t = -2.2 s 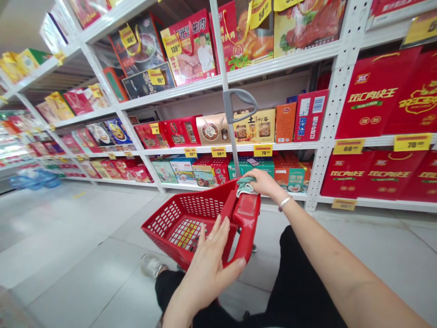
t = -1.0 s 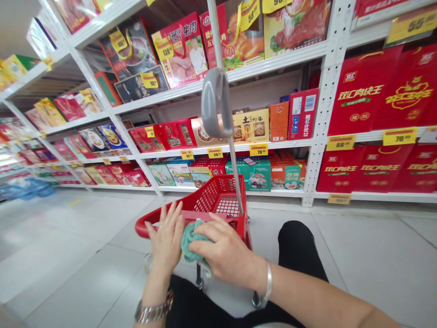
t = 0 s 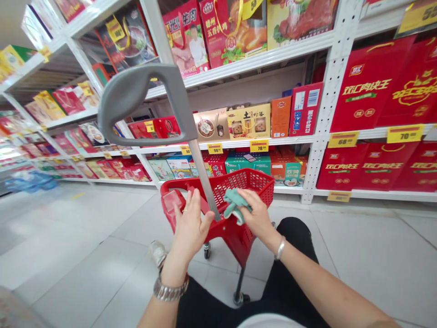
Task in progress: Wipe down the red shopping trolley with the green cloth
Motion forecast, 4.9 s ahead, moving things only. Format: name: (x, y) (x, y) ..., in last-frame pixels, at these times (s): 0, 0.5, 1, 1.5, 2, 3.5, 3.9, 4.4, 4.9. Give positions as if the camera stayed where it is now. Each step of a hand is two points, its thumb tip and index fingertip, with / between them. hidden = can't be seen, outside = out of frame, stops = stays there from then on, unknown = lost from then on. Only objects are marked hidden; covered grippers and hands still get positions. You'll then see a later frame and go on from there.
red shopping trolley: (222, 208) (217, 214) (215, 214) (212, 215) (211, 217) (204, 218) (206, 217) (207, 215) (195, 220)
green cloth: (236, 204) (232, 209) (263, 193) (208, 219) (227, 211) (217, 214) (246, 204) (240, 207) (215, 219)
left hand: (208, 209)/(197, 191) (192, 216)/(181, 197) (177, 219)/(170, 204) (176, 222)/(168, 209) (176, 221)/(167, 211) (156, 221)/(152, 217) (181, 231)/(185, 224) (202, 201)/(191, 192) (188, 207)/(179, 199)
right hand: (240, 205)/(233, 194) (236, 210)/(229, 202) (266, 194)/(259, 190) (211, 221)/(202, 214) (232, 214)/(223, 207) (223, 217)/(213, 211) (250, 204)/(243, 199) (245, 211)/(236, 204) (222, 222)/(211, 215)

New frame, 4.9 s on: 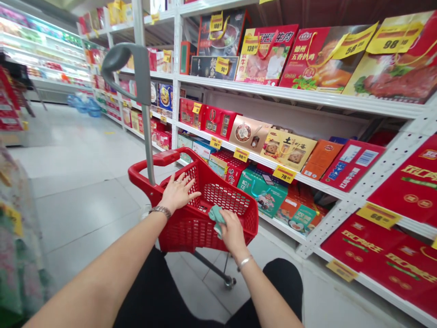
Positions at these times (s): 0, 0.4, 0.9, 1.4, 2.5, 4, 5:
red shopping trolley: (199, 208) (204, 208) (204, 207) (202, 215) (208, 211) (208, 224) (211, 212)
green cloth: (217, 218) (252, 224) (225, 243) (208, 260) (241, 241) (226, 273) (226, 220)
left hand: (200, 193)/(195, 181) (206, 192)/(202, 182) (204, 195)/(198, 188) (202, 216)/(198, 207) (208, 209)/(203, 203) (211, 266)/(207, 240) (183, 214)/(183, 201)
right hand: (222, 224)/(216, 212) (256, 226)/(251, 218) (230, 252)/(224, 236) (225, 269)/(211, 259) (253, 249)/(241, 237) (241, 281)/(224, 271) (231, 217)/(224, 214)

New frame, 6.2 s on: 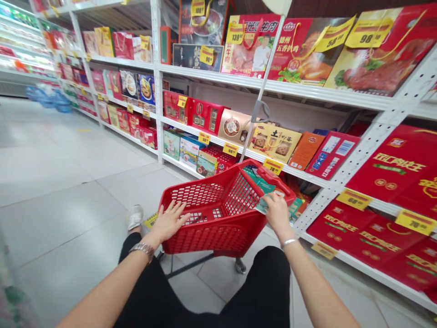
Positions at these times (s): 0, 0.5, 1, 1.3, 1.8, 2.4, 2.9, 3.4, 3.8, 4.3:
red shopping trolley: (218, 214) (213, 212) (203, 219) (197, 210) (187, 196) (191, 196) (186, 199) (186, 200) (190, 210) (207, 209)
green cloth: (264, 204) (194, 233) (255, 194) (246, 197) (213, 207) (228, 199) (232, 185) (230, 179) (236, 189) (239, 202)
left hand: (187, 215)/(184, 204) (182, 229)/(181, 216) (170, 228)/(170, 214) (157, 213)/(162, 206) (205, 194)/(209, 187) (195, 196)/(199, 194) (197, 199)/(200, 196) (200, 200)/(201, 198) (179, 200)/(182, 196) (188, 193)/(186, 192)
right hand: (271, 204)/(260, 198) (201, 236)/(191, 227) (268, 192)/(259, 188) (261, 195)/(250, 190) (215, 217)/(202, 209) (238, 192)/(229, 188) (228, 190)/(229, 179) (237, 173)/(233, 175) (247, 191)/(241, 192) (229, 209)/(226, 198)

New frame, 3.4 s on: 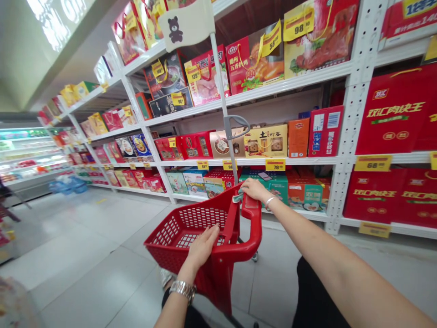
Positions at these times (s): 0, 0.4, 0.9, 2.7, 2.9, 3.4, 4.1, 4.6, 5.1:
red shopping trolley: (205, 235) (210, 245) (225, 238) (210, 228) (209, 228) (207, 229) (207, 237) (208, 240) (218, 247)
green cloth: (238, 196) (246, 205) (251, 220) (235, 224) (228, 233) (218, 241) (229, 219) (225, 229) (226, 250)
left hand: (217, 230)/(219, 226) (197, 239)/(200, 231) (202, 228)/(202, 226) (161, 218)/(154, 218) (167, 210)/(167, 210) (201, 226)/(200, 215) (199, 235)/(198, 218) (173, 229)/(175, 214) (149, 233)/(158, 221)
right hand: (243, 188)/(240, 191) (257, 204)/(251, 207) (245, 231)/(237, 221) (241, 228)/(233, 224) (229, 234)/(223, 235) (230, 249)/(218, 246) (233, 219)/(227, 220) (229, 225)/(226, 230) (231, 249)/(226, 252)

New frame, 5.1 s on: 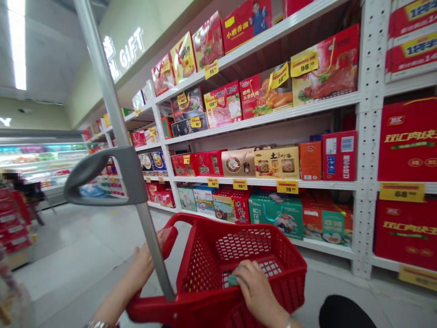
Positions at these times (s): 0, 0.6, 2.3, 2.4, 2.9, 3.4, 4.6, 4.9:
red shopping trolley: (225, 273) (231, 275) (255, 265) (242, 266) (228, 252) (225, 245) (228, 240) (230, 238)
green cloth: (234, 279) (256, 271) (303, 256) (295, 255) (255, 255) (251, 253) (235, 251) (243, 255)
left hand: (159, 248)/(168, 236) (159, 251)/(172, 240) (234, 252)/(230, 238) (227, 243)/(218, 232) (223, 237)/(213, 229) (219, 237)/(210, 226) (224, 233)/(220, 223) (225, 240)/(228, 230)
right hand: (240, 278)/(234, 282) (263, 283)/(251, 272) (301, 259)/(296, 253) (300, 259)/(294, 254) (262, 261)/(251, 251) (263, 262)/(249, 249) (244, 264)/(231, 242) (257, 268)/(240, 249)

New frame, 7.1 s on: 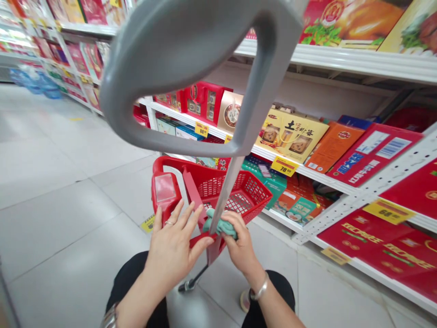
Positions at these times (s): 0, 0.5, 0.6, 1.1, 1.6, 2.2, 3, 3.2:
red shopping trolley: (212, 200) (205, 212) (202, 210) (202, 207) (207, 209) (210, 205) (231, 205) (234, 204)
green cloth: (220, 225) (248, 207) (256, 204) (233, 210) (228, 213) (239, 227) (228, 254) (248, 252)
left hand: (213, 237)/(204, 210) (165, 218)/(168, 197) (161, 213)/(164, 195) (162, 207)/(163, 194) (179, 222)/(179, 204) (192, 212)/(200, 191) (221, 198)/(215, 189) (239, 213)/(234, 197)
right hand: (227, 230)/(223, 219) (253, 211)/(247, 203) (260, 209)/(255, 201) (238, 215)/(233, 207) (235, 218)/(230, 209) (242, 232)/(242, 223) (230, 272)/(232, 245) (249, 265)/(250, 240)

